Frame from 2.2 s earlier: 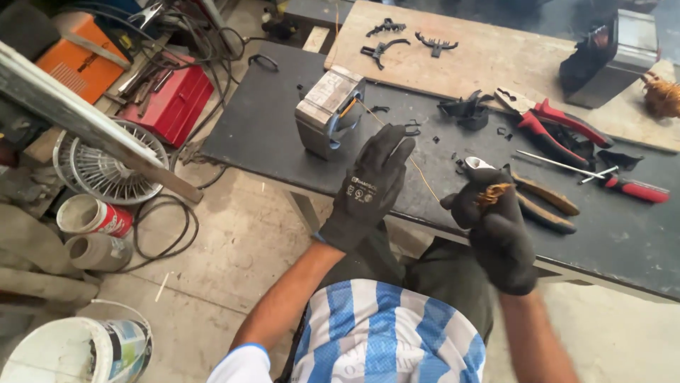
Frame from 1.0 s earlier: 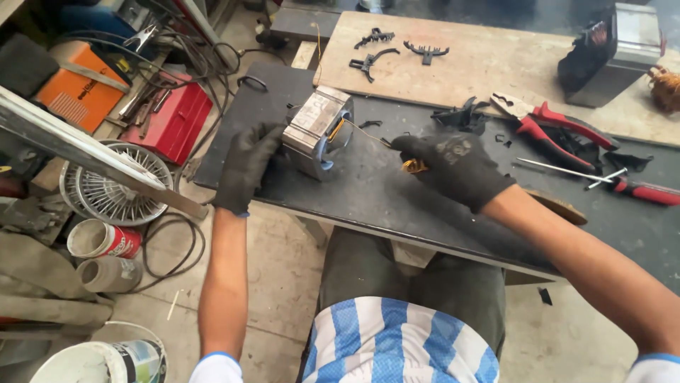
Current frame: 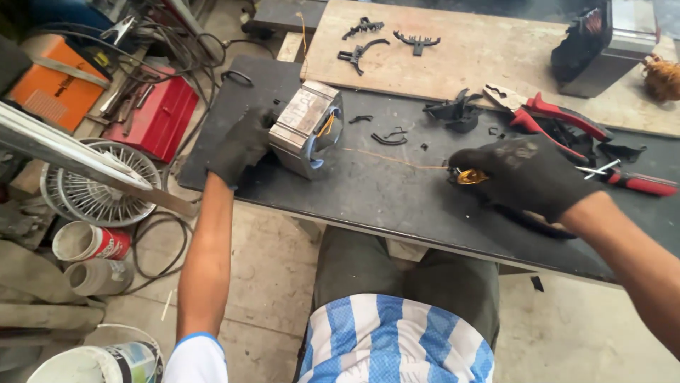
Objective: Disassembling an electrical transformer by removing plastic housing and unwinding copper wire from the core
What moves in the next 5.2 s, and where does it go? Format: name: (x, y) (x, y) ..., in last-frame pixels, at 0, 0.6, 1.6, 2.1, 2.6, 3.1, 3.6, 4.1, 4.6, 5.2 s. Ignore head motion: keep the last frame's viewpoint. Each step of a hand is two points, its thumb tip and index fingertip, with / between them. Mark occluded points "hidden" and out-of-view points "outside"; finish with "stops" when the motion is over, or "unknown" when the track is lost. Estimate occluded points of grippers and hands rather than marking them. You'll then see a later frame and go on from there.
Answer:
small bundle of copper wire: (471, 177) (557, 127) (492, 110) stops
left hand: (293, 131)/(302, 122) (283, 110)/(291, 101) (293, 89)/(291, 98) (280, 94)/(277, 109) (272, 143)/(273, 138) (266, 127)/(280, 130) (281, 113)/(290, 104) (268, 95)/(287, 97) (271, 98)/(274, 112) (248, 110)/(251, 121)
right hand: (475, 185)/(455, 166) (552, 144)/(559, 100) (349, 139)/(349, 134) (335, 135)/(335, 130) (332, 160)/(330, 162) (456, 219)/(441, 212) (415, 151)/(408, 104) (360, 128)/(347, 129) (346, 149)/(346, 140) (344, 143)/(344, 129)

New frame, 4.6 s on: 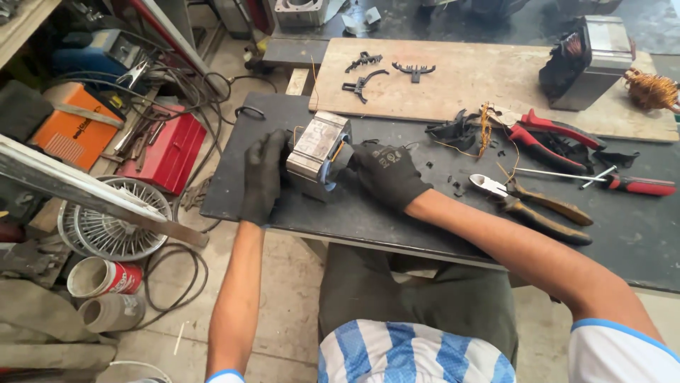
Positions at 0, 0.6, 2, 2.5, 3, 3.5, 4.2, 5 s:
left hand: (284, 130)/(287, 142) (266, 143)/(268, 152) (287, 156)/(288, 155) (283, 153)/(294, 157) (292, 132)/(295, 137) (293, 127)/(291, 138) (285, 152)/(283, 163) (293, 146)/(299, 141)
right hand: (356, 172)/(356, 164) (353, 167)/(353, 154) (426, 204)/(435, 195) (404, 181)/(391, 151) (376, 156)/(377, 169) (353, 161)/(353, 150) (349, 162)/(351, 163) (473, 165)/(475, 159)

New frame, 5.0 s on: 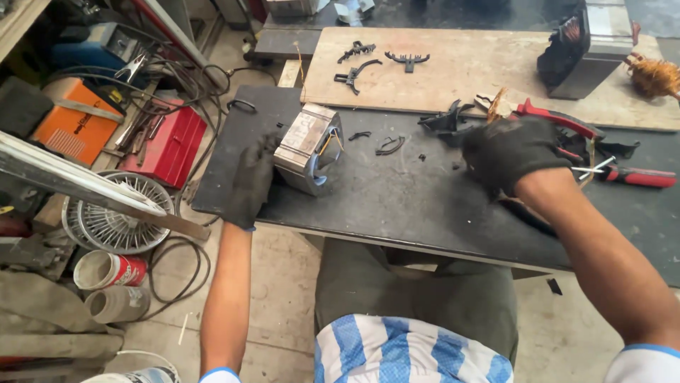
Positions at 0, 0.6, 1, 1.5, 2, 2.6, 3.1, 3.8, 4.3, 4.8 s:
left hand: (281, 140)/(289, 135) (291, 106)/(290, 112) (308, 141)/(298, 117) (265, 128)/(270, 156) (263, 156)/(264, 163) (270, 140)/(276, 142) (285, 146)/(287, 140) (276, 147)/(276, 128) (280, 115)/(304, 117) (287, 117)/(286, 118)
right hand: (465, 156)/(468, 150) (338, 169)/(334, 159) (340, 148)/(346, 152) (352, 152)/(354, 140) (315, 175)/(317, 174) (317, 164)/(322, 177) (314, 167)/(319, 175) (308, 179)/(327, 206) (350, 141)/(355, 173) (332, 160)/(334, 153)

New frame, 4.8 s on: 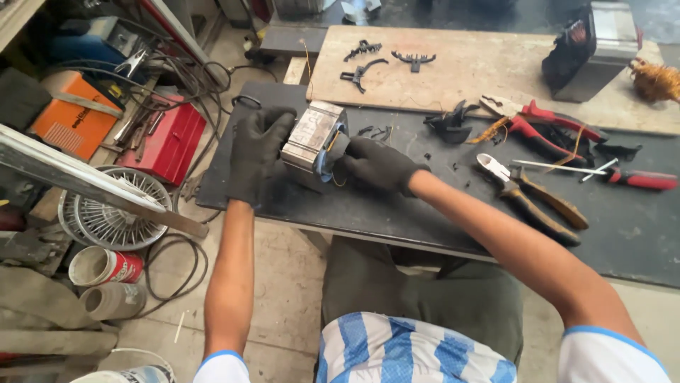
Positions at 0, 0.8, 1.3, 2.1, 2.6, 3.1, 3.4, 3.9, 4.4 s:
left hand: (294, 112)/(292, 113) (302, 140)/(293, 126) (315, 151)/(315, 141) (302, 131)/(312, 118) (300, 109)/(298, 112) (287, 150)/(288, 149) (308, 156)/(305, 156) (309, 155)/(316, 148) (309, 137)/(316, 129)
right hand: (337, 157)/(339, 149) (325, 146)/(332, 157) (339, 150)/(338, 161) (345, 147)/(347, 161) (337, 145)/(336, 155) (340, 163)/(342, 164) (327, 145)/(332, 161) (323, 157)/(334, 157) (349, 149)/(348, 143)

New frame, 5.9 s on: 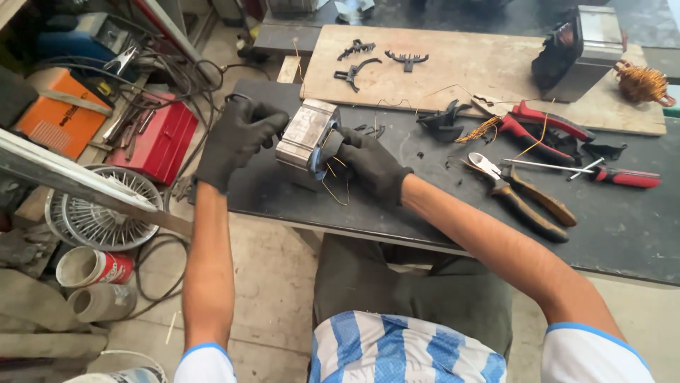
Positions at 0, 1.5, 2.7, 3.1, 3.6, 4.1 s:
left hand: (287, 115)/(284, 118) (297, 125)/(290, 117) (329, 156)/(268, 132) (304, 161)/(274, 119) (282, 179)/(258, 164) (411, 337)/(378, 270)
right hand: (318, 143)/(313, 131) (329, 137)/(339, 131) (596, 197)/(587, 176) (518, 217)/(508, 199) (492, 280)/(490, 201) (603, 227)/(611, 204)

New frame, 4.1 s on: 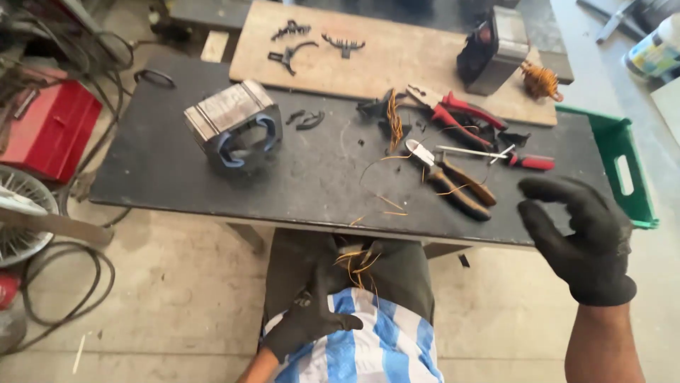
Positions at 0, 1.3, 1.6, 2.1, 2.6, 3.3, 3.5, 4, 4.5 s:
laminated steel transformer core: (235, 126) (235, 126) (235, 126) (231, 112) (302, 166) (358, 170) (359, 171) (361, 169) (361, 175)
small bundle of copper wire: (394, 120) (377, 58) (368, 64) stops
left hand: (361, 324)/(325, 261) outside (352, 82)/(352, 31) (216, 131)/(185, 109) (274, 147)/(267, 134) (332, 184)/(324, 141) (325, 195)/(319, 144) (326, 202)/(305, 181) (322, 194)/(318, 193)
right hand: (526, 203)/(532, 182) (572, 6)/(562, 9) (529, 114)/(521, 97) (263, 110)/(244, 71) (311, 148)/(318, 133) (389, 203)/(393, 157) (388, 205)/(389, 159) (389, 202)/(398, 154) (383, 213)/(403, 169)

